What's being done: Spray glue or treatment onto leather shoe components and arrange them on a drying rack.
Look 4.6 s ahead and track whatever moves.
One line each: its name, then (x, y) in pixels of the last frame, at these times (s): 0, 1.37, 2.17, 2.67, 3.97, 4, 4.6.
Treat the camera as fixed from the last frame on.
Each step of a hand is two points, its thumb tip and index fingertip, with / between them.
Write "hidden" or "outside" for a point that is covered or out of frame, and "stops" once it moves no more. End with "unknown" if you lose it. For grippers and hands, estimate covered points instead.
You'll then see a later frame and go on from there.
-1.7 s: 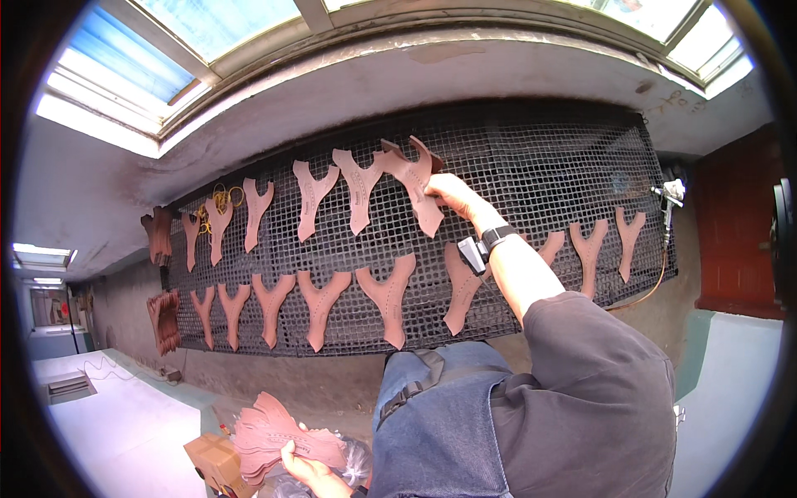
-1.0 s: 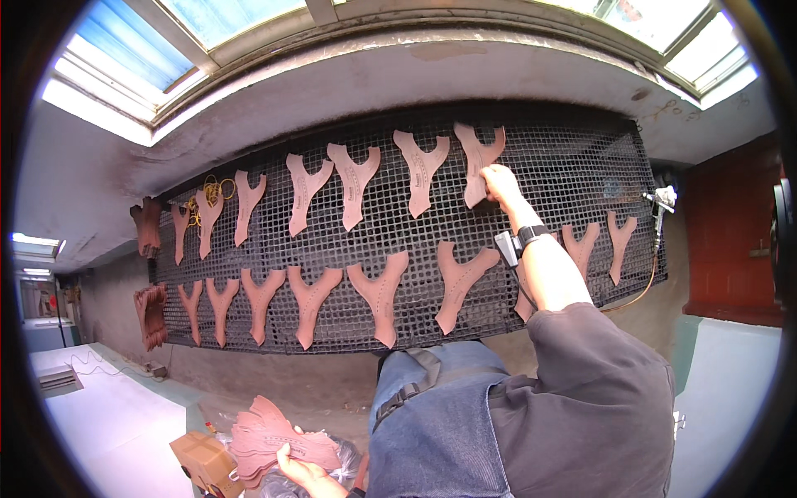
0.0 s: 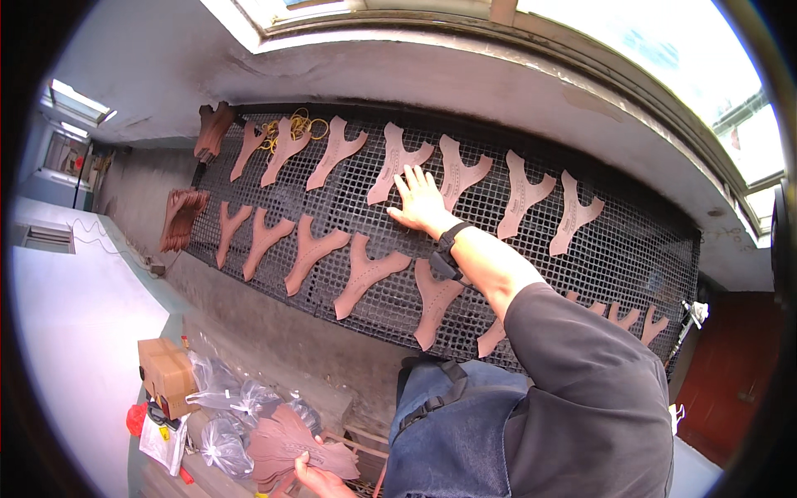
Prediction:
stack of pink leather pieces: (296, 451) (469, 427) (457, 449) (455, 449) (471, 424) (470, 424) (447, 463)
Y-shaped pink leather piece: hidden hidden (613, 225) (643, 238) (646, 250) stops
Y-shaped pink leather piece: hidden hidden (616, 226) (646, 238) (667, 260) stops
Y-shaped pink leather piece: hidden hidden (618, 228) (647, 238) (689, 269) (689, 269) (689, 276)
left hand: (304, 450)/(302, 442) (476, 436)/(468, 417) (468, 449)/(457, 436) (464, 449)/(454, 436) (480, 428)/(467, 413) (480, 428)/(466, 412) (455, 468)/(448, 450)
right hand: (390, 211)/(399, 174) (503, 420)/(484, 411) (607, 227)/(596, 232) (634, 243)/(626, 254) (662, 272)/(675, 259) (654, 274)/(667, 258) (655, 297)/(664, 290)

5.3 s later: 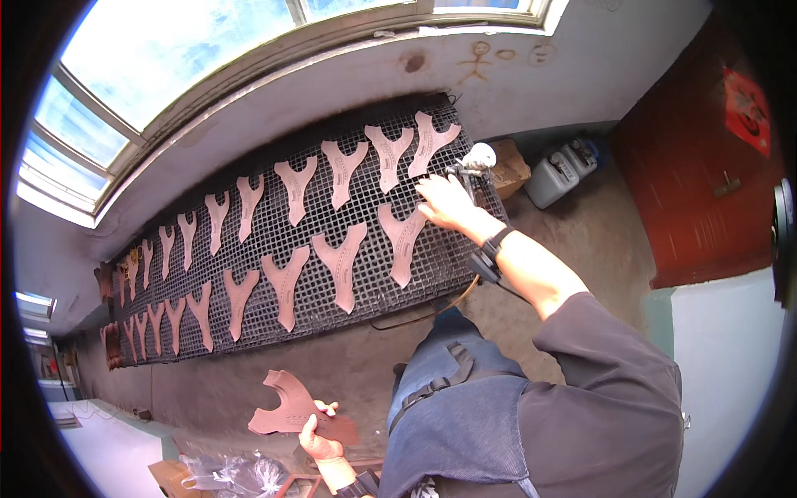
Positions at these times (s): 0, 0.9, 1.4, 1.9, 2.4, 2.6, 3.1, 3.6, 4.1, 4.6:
stack of pink leather pieces: (296, 411) (303, 367) (328, 363) (374, 337) (356, 335) (304, 353) (273, 332) (286, 293) (290, 291) (294, 302)
spray gun with white cup: (472, 163) (471, 165) (472, 176) (472, 164) (502, 159) (519, 144) (493, 180) (486, 113) (486, 115) (457, 90)
left hand: (313, 418)/(310, 401) (321, 371)/(318, 352) (355, 358)/(355, 347) (385, 364)/(384, 349) (359, 362)/(372, 346) (317, 378)/(324, 369) (289, 359)/(304, 343) (302, 322)/(312, 310) (305, 319)/(316, 309) (313, 328)/(322, 318)
right hand: (421, 207)/(418, 186) (486, 151)/(484, 154) (454, 183)/(452, 188) (451, 158)/(445, 174) (486, 141)/(475, 164) (499, 134)/(495, 159) (468, 198)/(471, 200) (464, 125)/(469, 124) (467, 128)/(476, 137) (436, 104)/(445, 111)

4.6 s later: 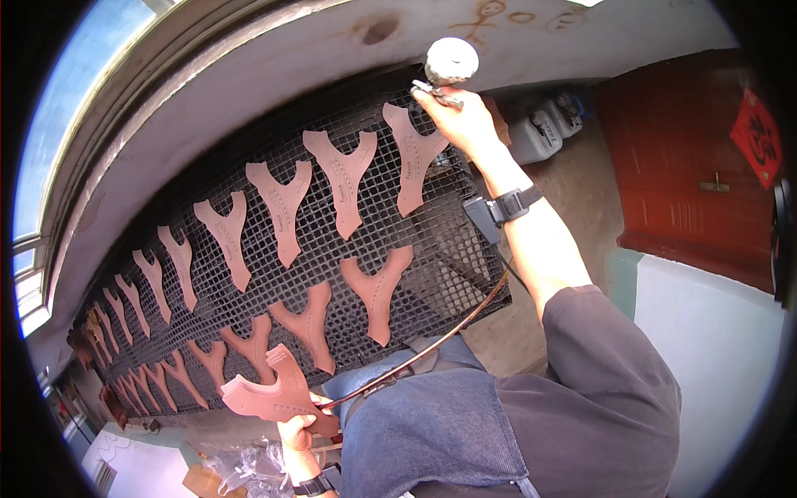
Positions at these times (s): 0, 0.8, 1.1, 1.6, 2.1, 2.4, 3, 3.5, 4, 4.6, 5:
stack of pink leather pieces: (279, 395) (276, 393) (277, 393) (279, 394) (279, 397) (275, 402) (256, 414) (232, 415) (235, 411) (238, 411) (243, 418)
spray gun with white cup: (447, 72) (454, 217) (465, 190) (514, 110) (494, 145) (510, 150) (463, 239) (416, 242) (379, 109) (393, 96) (347, 113)
left hand: (310, 421)/(312, 400) (305, 421)/(307, 398) (305, 422)/(309, 399) (307, 421)/(308, 399) (307, 422)/(309, 400) (303, 426)/(305, 405) (280, 438)/(283, 418) (255, 439)/(258, 420) (261, 435)/(263, 415) (266, 435)/(267, 415) (270, 440)/(271, 420)
right hand: (414, 98)/(424, 101) (433, 252)/(449, 250) (441, 224)/(458, 223) (482, 135)/(489, 131) (463, 172)/(470, 174) (478, 172)/(484, 169) (434, 269)/(446, 266) (384, 271)/(393, 261) (348, 147)/(363, 137) (357, 128)/(372, 121) (328, 155)/(340, 144)

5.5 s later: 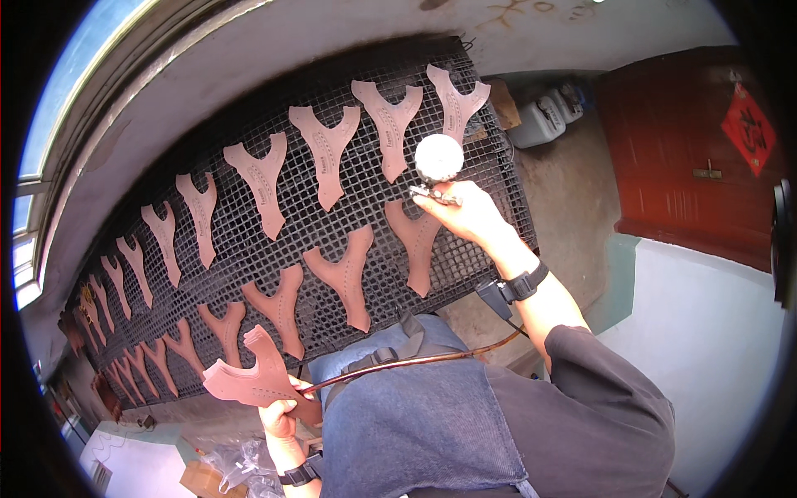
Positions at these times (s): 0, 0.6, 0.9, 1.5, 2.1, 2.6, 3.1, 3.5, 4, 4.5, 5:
stack of pink leather pieces: (259, 378) (260, 383) (259, 382) (244, 386) (218, 397) (221, 394) (224, 395) (227, 400) (220, 387) stops
spray gun with white cup: (437, 168) (450, 95) (474, 60) (460, 160) (410, 165) (359, 88) (368, 61) (330, 89) (372, 194) (374, 122) (408, 75)
left hand: (290, 406)/(291, 383) (291, 409)/(291, 386) (291, 410)/(291, 386) (271, 413)/(274, 391) (242, 423)/(246, 403) (247, 420)/(249, 397) (251, 420)/(254, 398) (253, 423)/(254, 402) (245, 414)/(247, 393) stops
right hand: (418, 205)/(433, 201) (425, 120)/(439, 126) (442, 82)/(450, 87) (430, 190)/(443, 188) (372, 204)/(383, 192) (330, 126)/(351, 123) (333, 94)/(347, 91) (306, 129)/(328, 126) (352, 235)/(373, 228) (349, 158)/(371, 160) (367, 103)/(385, 103)

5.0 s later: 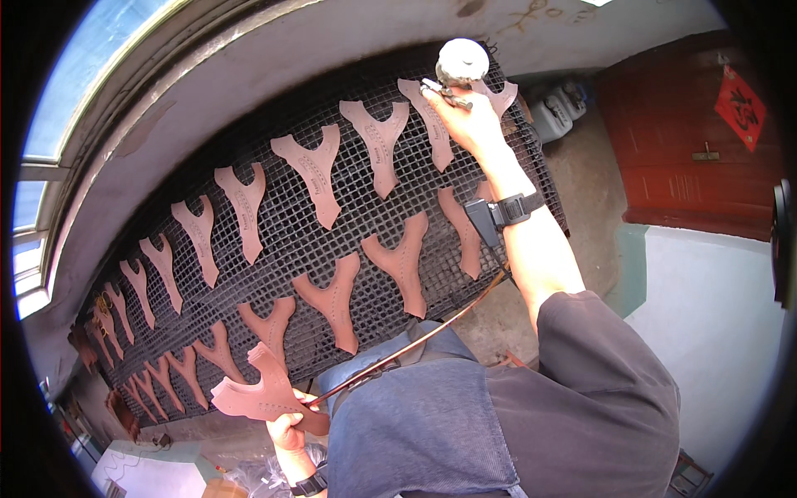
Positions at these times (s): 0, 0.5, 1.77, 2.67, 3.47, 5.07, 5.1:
stack of pink leather pieces: (267, 393) (250, 407) (240, 409) (236, 404) (240, 413) (195, 417) (196, 417)
spray gun with white cup: (458, 72) (418, 152) (347, 82) (361, 200) (376, 98) (254, 152) (249, 148)
left hand: (296, 419)/(297, 396) (277, 434)/(279, 411) (266, 432)/(267, 411) (262, 429)/(264, 408) (266, 433)/(266, 413) (214, 440)/(216, 422) (214, 439)/(216, 421)
right hand: (426, 96)/(435, 98) (386, 187)/(398, 182) (317, 118)/(333, 117) (347, 241)/(369, 233) (347, 134)/(366, 133) (231, 196)/(252, 181) (227, 191)/(250, 179)

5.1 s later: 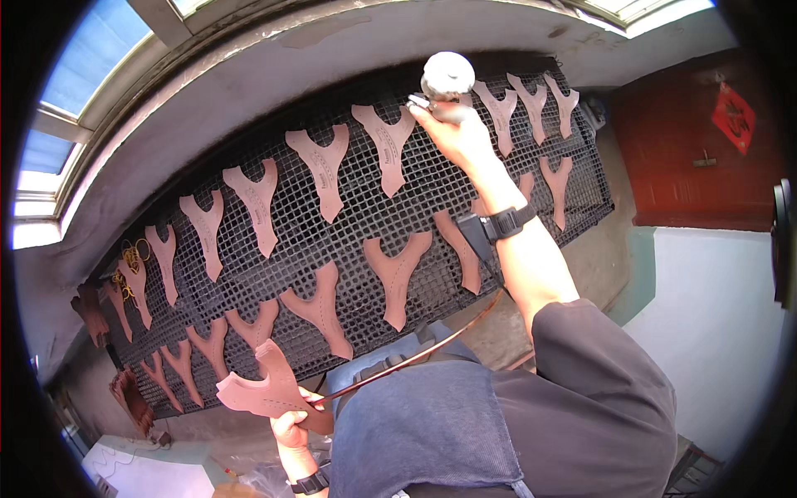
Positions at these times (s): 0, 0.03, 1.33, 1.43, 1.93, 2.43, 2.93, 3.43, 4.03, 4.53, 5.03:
stack of pink leather pieces: (271, 391) (273, 390) (282, 390) (279, 386) (273, 381) (278, 389) (273, 391) (243, 404) (219, 404) (222, 397) (225, 403)
spray gun with white cup: (445, 86) (440, 81) (402, 98) (418, 115) (448, 183) (447, 108) (462, 82) (423, 159) (359, 107) (371, 110) (323, 85)
left hand: (299, 418)/(301, 394) (300, 417)/(303, 393) (312, 414)/(312, 391) (308, 412)/(310, 390) (302, 410)/(305, 387) (307, 414)/(308, 392) (301, 416)/(302, 393) (267, 431)/(270, 409) (242, 430)/(246, 410) (244, 422)/(248, 401) (249, 428)/(252, 408)
right hand: (413, 116)/(422, 113) (409, 111)/(420, 111) (384, 131)/(399, 133) (400, 150)/(412, 152) (431, 214)/(444, 215) (426, 135)/(438, 139) (433, 109)/(445, 110) (393, 192)/(404, 188) (326, 143)/(341, 137) (344, 142)/(360, 140) (299, 121)/(316, 118)

